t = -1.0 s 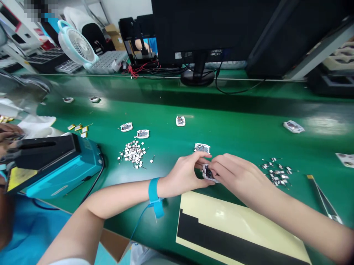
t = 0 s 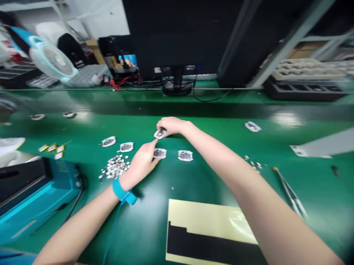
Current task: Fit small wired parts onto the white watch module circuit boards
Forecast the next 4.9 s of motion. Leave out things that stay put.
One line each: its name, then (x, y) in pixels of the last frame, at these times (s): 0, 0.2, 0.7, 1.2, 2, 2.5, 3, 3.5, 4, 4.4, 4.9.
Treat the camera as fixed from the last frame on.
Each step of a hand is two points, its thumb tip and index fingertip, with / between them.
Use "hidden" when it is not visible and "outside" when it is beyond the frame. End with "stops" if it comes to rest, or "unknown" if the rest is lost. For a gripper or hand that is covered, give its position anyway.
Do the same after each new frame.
white watch module: (160, 134) (166, 131) (219, 183) (215, 183) (214, 181) (217, 182) (217, 182) (215, 178) stops
short black stick tool: hidden hidden hidden hidden hidden (246, 182) (239, 187) hidden hidden hidden hidden
left hand: (159, 156)/(159, 141) (177, 152)/(178, 142) (239, 166)/(242, 164) (242, 170)/(238, 164) (226, 163)/(232, 160) (217, 181)/(218, 182) (222, 184)/(221, 186) (224, 187)/(225, 185) stops
right hand: (164, 137)/(159, 132) (173, 135)/(170, 128) (232, 195)/(231, 183) (227, 194)/(228, 181) (230, 185)/(220, 184) (238, 179)/(234, 177) (226, 190)/(222, 176) stops

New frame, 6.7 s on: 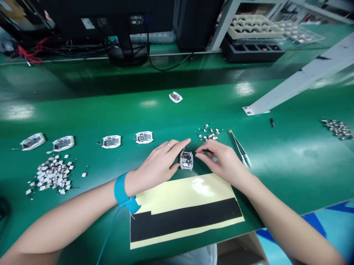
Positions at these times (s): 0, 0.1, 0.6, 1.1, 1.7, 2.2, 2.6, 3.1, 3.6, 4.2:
white watch module: (186, 160) (187, 159) (186, 159) (184, 160) (187, 159) (187, 159) (184, 159) (183, 159) (129, 159) (116, 155)
white watch module: (175, 97) (175, 97) (175, 97) (175, 97) (175, 97) (175, 97) (175, 97) (175, 97) (153, 102) (188, 157)
left hand: (179, 163)/(192, 141) (182, 164)/(196, 139) (185, 167)/(193, 144) (184, 170)/(187, 142) (186, 168)/(187, 142) (186, 169)/(185, 143) (187, 171)/(183, 150) (185, 171)/(182, 149) (127, 167)/(124, 152) (174, 140)/(181, 140)
right hand: (199, 153)/(198, 154) (191, 160)/(194, 161) (194, 159)/(193, 162) (188, 156)/(189, 159) (191, 152)/(188, 151) (186, 152)/(188, 155) (188, 157)/(189, 158) (185, 154)/(188, 158) (163, 102)/(142, 103) (187, 163)/(190, 152)

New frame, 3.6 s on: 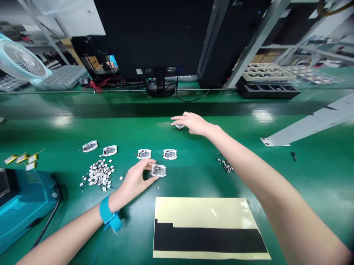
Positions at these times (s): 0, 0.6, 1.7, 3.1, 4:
white watch module: (158, 171) (148, 165) stops
white watch module: (179, 125) (212, 177) (201, 177) (205, 178) (205, 179)
left hand: (158, 177)/(157, 164) (199, 159)/(205, 161) (196, 180)/(200, 176) (194, 177)/(197, 177) (195, 177)/(198, 178)
right hand: (190, 127)/(173, 126) (209, 182)/(212, 173) (204, 176)/(203, 176) (199, 183)/(196, 173) (199, 182)/(196, 172)

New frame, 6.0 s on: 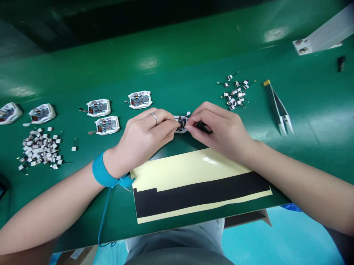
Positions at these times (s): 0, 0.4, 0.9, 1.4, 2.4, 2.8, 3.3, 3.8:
short black stick tool: (202, 127) (201, 114) (201, 113) (201, 112) (201, 112) (201, 112) (202, 107) (199, 119)
right hand: (190, 126)/(190, 130) (183, 133)/(179, 103) (183, 132)/(181, 106) (183, 132)/(182, 108) (183, 132)/(182, 110) (184, 133)/(182, 110) (193, 115)/(188, 107) (192, 122)/(190, 122)

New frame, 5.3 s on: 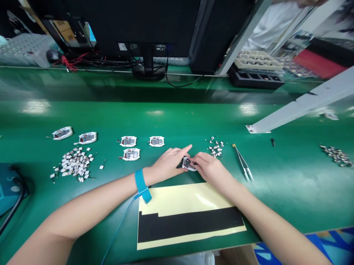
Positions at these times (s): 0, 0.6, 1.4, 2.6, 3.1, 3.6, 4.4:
white watch module: (189, 164) (189, 165) (197, 166) (176, 173) (152, 162) (173, 167) (164, 189)
white-tipped metal tweezers: (243, 163) (243, 163) (243, 163) (243, 163) (243, 163) (272, 145) hidden
left hand: (188, 171)/(193, 146) (185, 173)/(194, 143) (191, 174)/(197, 143) (178, 184)/(177, 158) (149, 170)/(147, 150) (166, 179)/(167, 141) unknown
right hand: (193, 163)/(190, 162) (193, 161)/(196, 166) (206, 158)/(198, 161) (178, 169)/(179, 170) (192, 160)/(193, 147) (265, 145)/(262, 147) unknown

